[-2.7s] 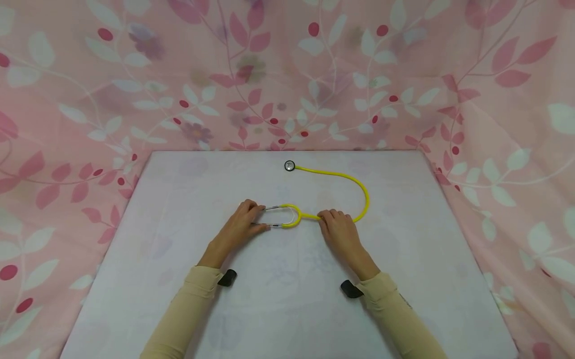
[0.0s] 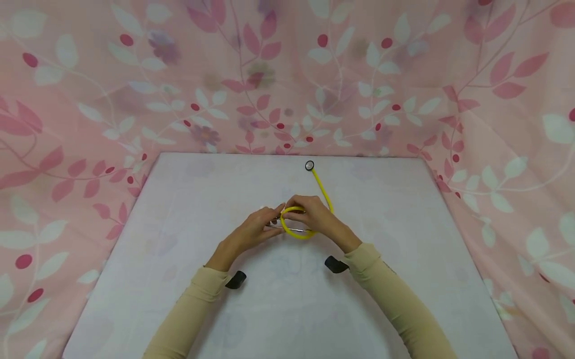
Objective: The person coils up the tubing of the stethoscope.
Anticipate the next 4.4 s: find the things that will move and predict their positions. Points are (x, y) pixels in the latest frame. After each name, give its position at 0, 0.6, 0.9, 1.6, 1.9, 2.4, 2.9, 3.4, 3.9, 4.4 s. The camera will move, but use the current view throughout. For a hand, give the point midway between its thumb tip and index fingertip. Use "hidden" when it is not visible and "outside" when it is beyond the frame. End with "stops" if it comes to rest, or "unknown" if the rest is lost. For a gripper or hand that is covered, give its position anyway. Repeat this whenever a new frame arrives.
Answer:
yellow stethoscope: (297, 221) (304, 227) (304, 221) (302, 214) (300, 211) (292, 209) (291, 212) (289, 219) (296, 227) (299, 227)
left hand: (282, 221) (286, 227) (285, 225) (285, 215) (283, 213) (272, 209) (273, 208) (280, 218) (288, 230) (290, 226)
right hand: (283, 215) (290, 215) (302, 207) (305, 210) (301, 211) (307, 227) (288, 247) (292, 242) (294, 219) (298, 213)

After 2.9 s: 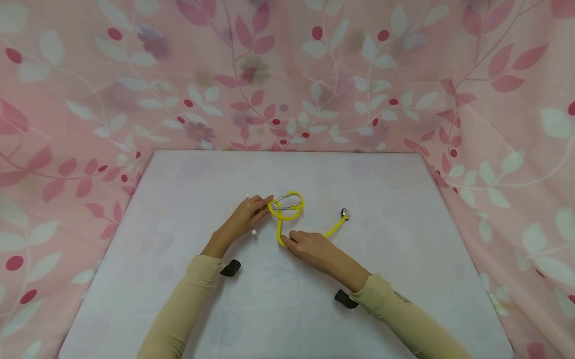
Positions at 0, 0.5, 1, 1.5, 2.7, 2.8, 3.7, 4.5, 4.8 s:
yellow stethoscope: (287, 209) (284, 216) (292, 225) (295, 225) (283, 206) (281, 205) (284, 217) (300, 229) (305, 234)
left hand: (269, 206) (275, 216) (283, 228) (285, 224) (270, 204) (269, 203) (275, 215) (291, 231) (294, 233)
right hand: (284, 245) (287, 241) (289, 217) (293, 211) (292, 231) (289, 233) (292, 233) (302, 220) (306, 219)

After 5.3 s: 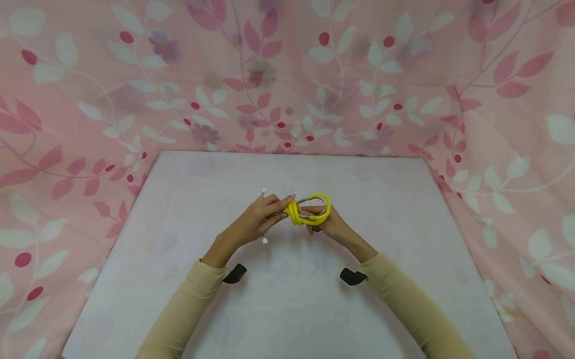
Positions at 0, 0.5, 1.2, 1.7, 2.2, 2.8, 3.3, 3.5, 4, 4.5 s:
yellow stethoscope: (299, 212) (289, 208) (289, 215) (292, 226) stops
left hand: (289, 210) (278, 205) (281, 215) (286, 223) stops
right hand: (298, 214) (288, 229) (298, 229) (299, 223) (301, 220) (304, 217) (304, 219) (303, 221) (306, 222) (307, 226)

